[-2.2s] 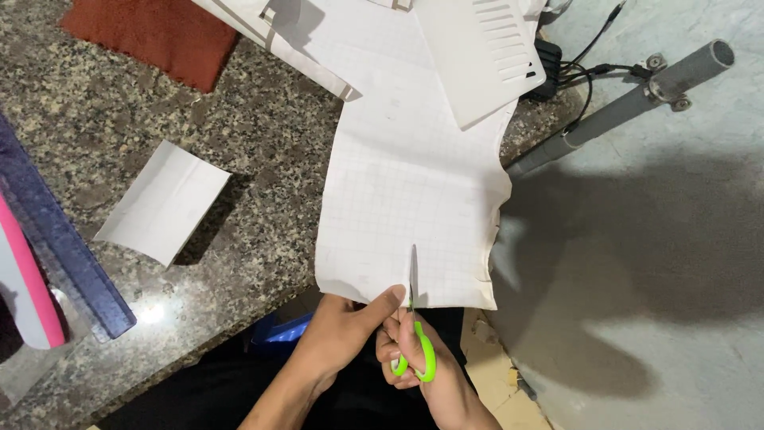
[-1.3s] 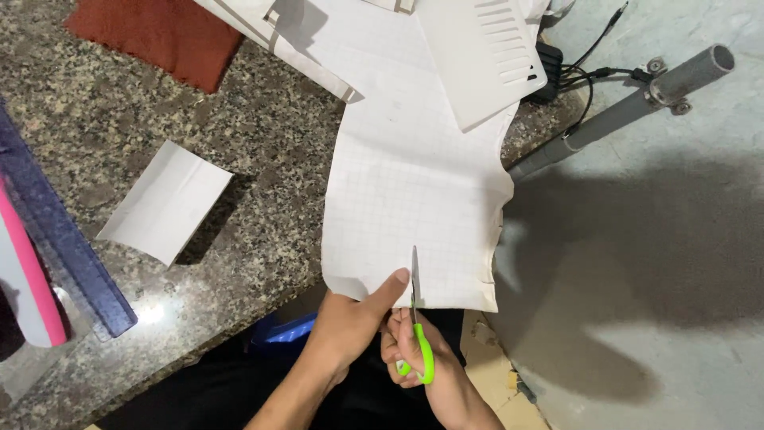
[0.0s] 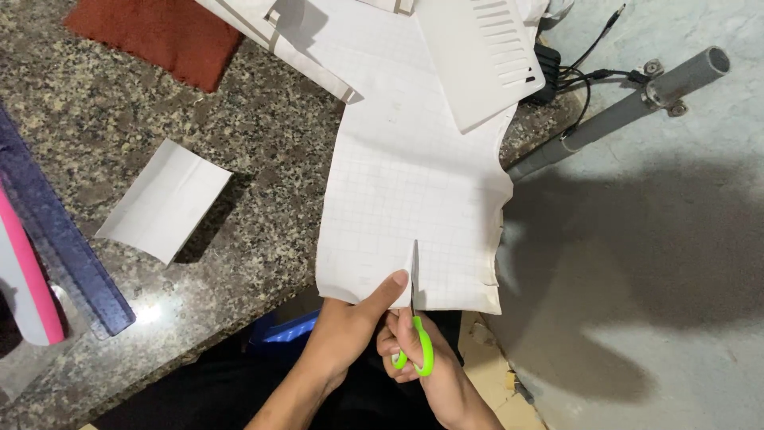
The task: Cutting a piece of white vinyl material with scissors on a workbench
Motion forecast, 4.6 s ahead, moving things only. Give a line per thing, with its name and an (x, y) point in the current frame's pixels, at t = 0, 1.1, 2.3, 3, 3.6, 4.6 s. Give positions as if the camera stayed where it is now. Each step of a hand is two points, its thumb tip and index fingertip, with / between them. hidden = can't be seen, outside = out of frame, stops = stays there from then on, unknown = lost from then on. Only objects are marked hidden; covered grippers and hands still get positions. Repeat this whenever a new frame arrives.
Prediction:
right hand: (399, 308)/(383, 342) (400, 304)/(405, 343) (394, 301)/(402, 351) (401, 296)/(390, 334) (409, 302)/(401, 333) (402, 297)/(405, 332)

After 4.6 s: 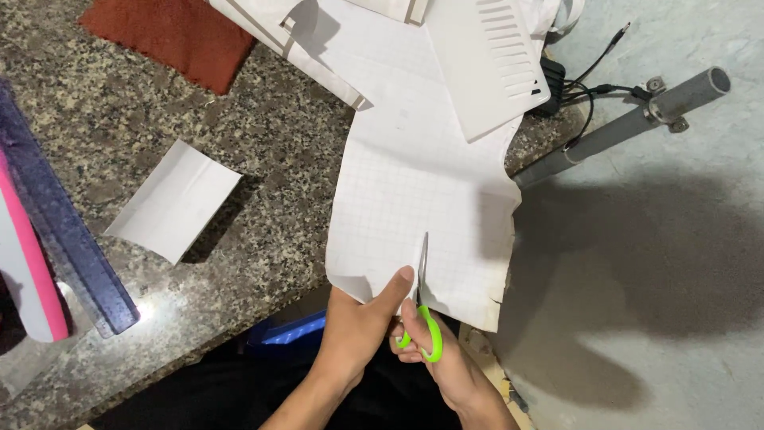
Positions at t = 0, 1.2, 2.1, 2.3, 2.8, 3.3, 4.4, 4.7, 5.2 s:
right hand: (404, 301)/(407, 336) (406, 297)/(401, 333) (409, 295)/(378, 314) (406, 288)/(406, 332) (406, 284)/(408, 326) (404, 287)/(405, 327) (403, 281)/(412, 319) (401, 280)/(416, 323) (403, 289)/(405, 327)

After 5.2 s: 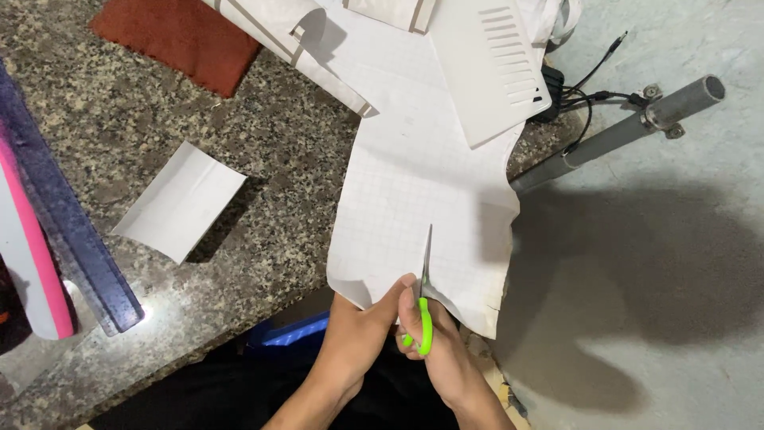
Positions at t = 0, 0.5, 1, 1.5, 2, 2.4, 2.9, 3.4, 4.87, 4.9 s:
right hand: (405, 292)/(406, 330) (407, 294)/(403, 327) (408, 285)/(411, 323) (410, 278)/(418, 309) (407, 279)/(414, 311) (407, 284)/(413, 310) (405, 283)/(416, 313) (414, 276)/(402, 298) (405, 279)/(405, 299) (403, 279)/(405, 301)

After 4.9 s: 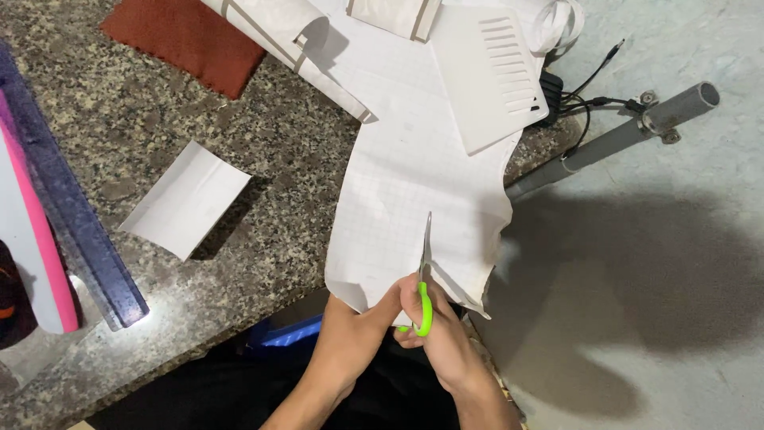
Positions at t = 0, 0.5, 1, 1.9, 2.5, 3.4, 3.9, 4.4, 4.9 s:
green-handled scissors: (423, 279) (421, 279) (423, 275) (421, 274) (420, 275) (349, 302) (300, 321) (232, 361) (284, 334)
large white vinyl sheet with grid backing: (423, 183) (422, 183) (421, 183) (421, 185) (419, 181) (346, 154) (290, 146) (252, 140) (272, 137)
left hand: (404, 283)/(403, 264) (402, 283)/(397, 260) (403, 284)/(399, 256) (405, 283)/(401, 255) (391, 286)/(383, 257) (253, 279)/(252, 320) (172, 271)/(171, 299) (163, 279)/(162, 307) (162, 271)/(155, 262)

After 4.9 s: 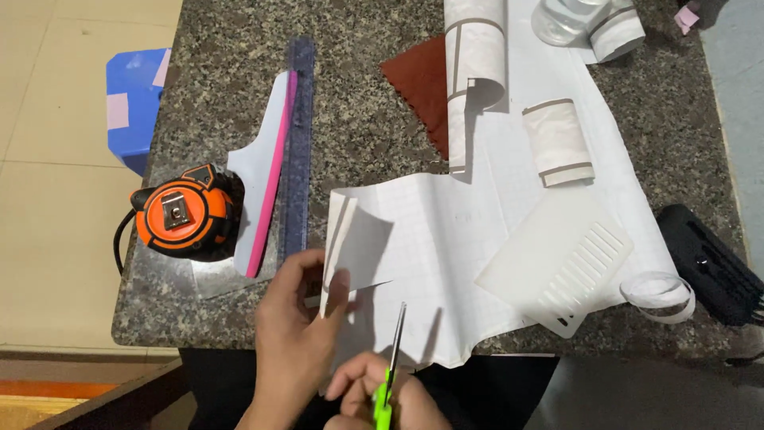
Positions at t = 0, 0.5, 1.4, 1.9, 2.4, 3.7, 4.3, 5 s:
green-handled scissors: (388, 380) (445, 338) (391, 363) (388, 349) hidden (377, 320) (371, 306) (371, 311)
large white vinyl sheet with grid backing: (481, 219) (479, 218) (463, 215) (462, 217) (455, 213) stops
left hand: (340, 277)/(336, 265) (352, 265)/(350, 275) (346, 266)/(344, 303) (356, 272)/(343, 310) stops
right hand: (326, 420)/(335, 394) (396, 345)/(396, 321) (400, 378)/(390, 386) (385, 363)/(372, 383) unknown

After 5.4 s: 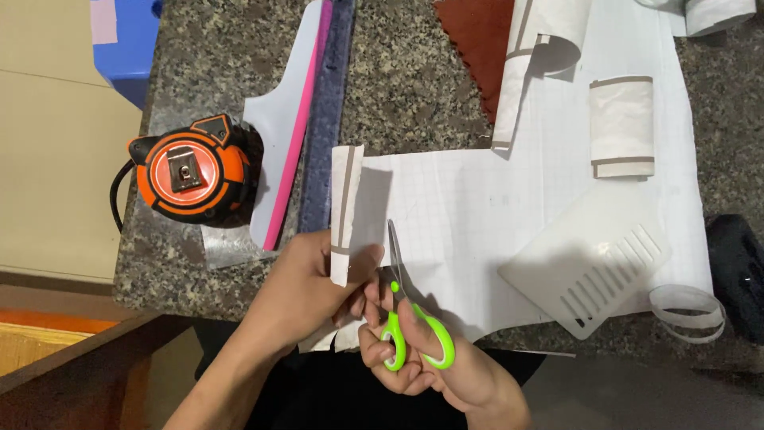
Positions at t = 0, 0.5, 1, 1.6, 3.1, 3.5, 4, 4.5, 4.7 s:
right hand: (401, 298)/(373, 326) (396, 301)/(370, 325) (392, 305)/(371, 332) (382, 301)/(378, 325) (376, 298)/(365, 324) (378, 289)/(361, 316) stops

